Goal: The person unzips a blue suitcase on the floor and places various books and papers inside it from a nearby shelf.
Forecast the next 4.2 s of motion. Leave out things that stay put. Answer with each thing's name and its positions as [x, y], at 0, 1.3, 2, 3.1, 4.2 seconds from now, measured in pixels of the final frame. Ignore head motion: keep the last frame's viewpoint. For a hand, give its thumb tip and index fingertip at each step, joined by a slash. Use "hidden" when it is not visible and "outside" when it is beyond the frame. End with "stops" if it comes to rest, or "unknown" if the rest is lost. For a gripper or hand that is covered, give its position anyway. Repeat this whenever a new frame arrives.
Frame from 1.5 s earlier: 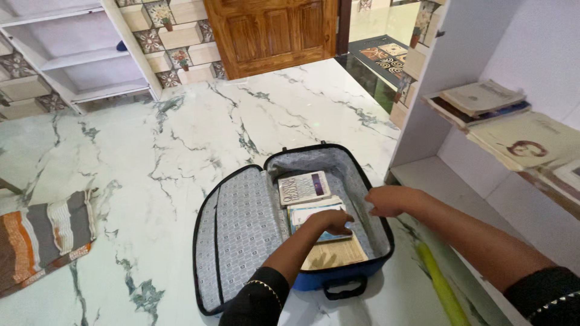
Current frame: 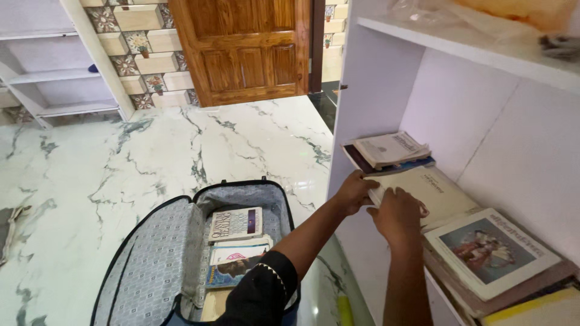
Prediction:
cream book with portrait: [424, 195] [242, 206] [222, 221] [232, 255] [232, 255]
left hand: [376, 183]/[373, 177] [225, 220]/[211, 209] [194, 217]/[187, 210] [208, 265]/[206, 263] [212, 276]/[199, 254]
right hand: [367, 211]/[388, 200] [265, 212]/[266, 201] [264, 220]/[261, 223] [253, 256]/[258, 250] [256, 269]/[270, 250]

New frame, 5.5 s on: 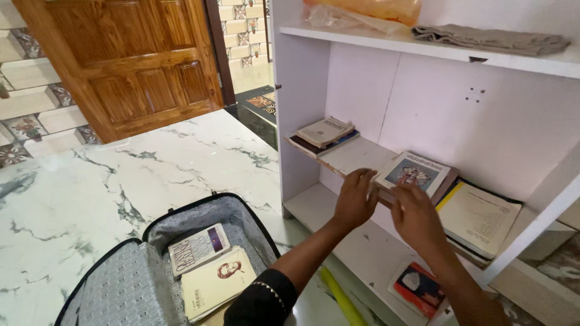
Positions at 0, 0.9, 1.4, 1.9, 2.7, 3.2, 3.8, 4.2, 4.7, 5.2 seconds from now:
white book with deity picture: [412, 176] [367, 198] [243, 231] [216, 254] [208, 290] [212, 289] [217, 288] stops
mauve book with painted couple: [447, 182] [447, 182] [447, 182] [447, 182] [447, 182] [447, 182] [447, 182] [447, 182] [413, 193] [408, 195]
left hand: [376, 190]/[373, 172] [341, 202]/[331, 193] [237, 239]/[241, 234] [174, 272]/[176, 265] [188, 310]/[193, 305] [193, 306]/[195, 307] [213, 275]/[218, 269] [308, 258]/[314, 253] [373, 192]/[364, 179] [366, 197]/[362, 186]
right hand: [394, 202]/[395, 187] [385, 224]/[385, 206] [277, 246]/[284, 234] [244, 259]/[243, 252] [231, 278]/[231, 270] [233, 289]/[230, 271] [266, 270]/[261, 256] [381, 225]/[384, 210] [413, 216]/[430, 216] [412, 228]/[420, 217]

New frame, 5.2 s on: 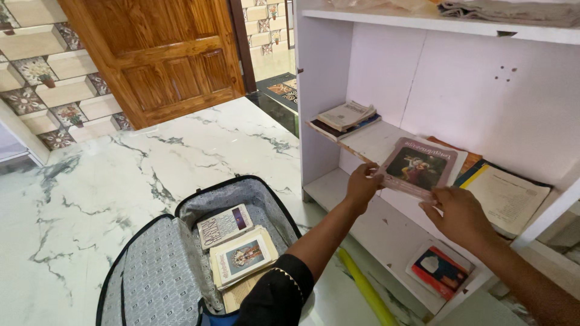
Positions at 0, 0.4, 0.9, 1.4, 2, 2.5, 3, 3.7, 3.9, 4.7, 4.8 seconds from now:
mauve book with painted couple: [420, 168] [370, 179] [287, 193] [254, 222] [238, 209] [235, 247] [231, 252] [236, 257] [241, 257] stops
plain white book: [456, 158] [456, 158] [456, 158] [456, 158] [456, 158] [456, 158] [456, 158] [456, 158] [456, 158] [427, 158] [432, 156]
left hand: [380, 176]/[377, 166] [344, 204]/[342, 189] [270, 231]/[263, 211] [224, 214]/[223, 207] [205, 216]/[198, 209] [210, 264]/[207, 264] [209, 280]/[199, 261] [221, 272]/[214, 266] [241, 264]/[241, 262] [395, 185]/[388, 176] [395, 178]/[388, 174]
right hand: [425, 206]/[434, 196] [400, 213]/[407, 193] [314, 214]/[312, 210] [291, 226]/[285, 214] [268, 227]/[264, 229] [263, 235]/[263, 231] [253, 253]/[251, 235] [270, 271]/[266, 249] [285, 274]/[278, 253] [410, 194]/[412, 174] [416, 191]/[420, 178]

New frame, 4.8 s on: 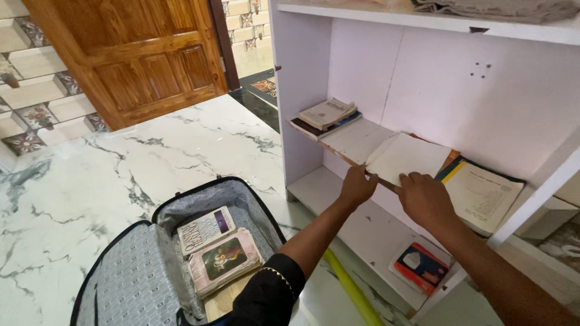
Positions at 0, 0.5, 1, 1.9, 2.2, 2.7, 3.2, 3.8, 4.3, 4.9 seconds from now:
plain white book: [408, 160] [416, 156] [411, 147] [224, 221] [182, 236] [200, 245] [209, 258] [207, 259] [206, 257] [211, 255]
left hand: [378, 176]/[371, 172] [372, 154]/[370, 152] [367, 137]/[381, 145] [204, 221]/[204, 214] [169, 244]/[164, 236] [177, 261]/[177, 255] [195, 280]/[199, 278] [199, 276]/[199, 277] [199, 278]/[196, 278] [200, 279]/[183, 272]
right hand: [397, 190]/[402, 176] [395, 190]/[405, 175] [407, 179]/[404, 160] [279, 238]/[281, 203] [235, 237]/[234, 243] [242, 245]/[243, 240] [242, 246]/[241, 238] [236, 247]/[247, 237] [237, 257]/[239, 245] [242, 254]/[255, 240]

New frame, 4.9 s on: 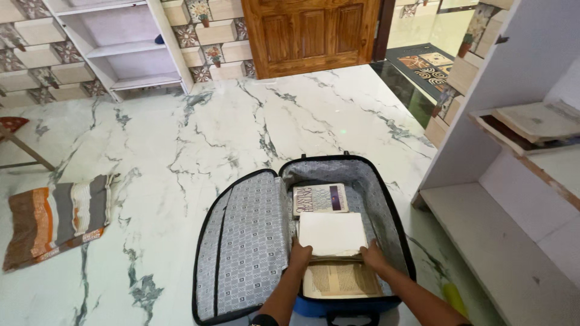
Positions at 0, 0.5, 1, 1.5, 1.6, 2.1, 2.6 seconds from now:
plain white book: [332, 234] [345, 240] stops
Weird News Stories book: outside outside outside outside outside [551, 218] [385, 202]
left hand: [309, 248]/[294, 233] [386, 243]/[383, 218] outside outside outside [494, 192]/[493, 192] [355, 204]/[343, 182]
right hand: [357, 244]/[372, 235] [448, 277]/[452, 249] outside outside outside outside/[574, 252] [432, 220]/[418, 222]

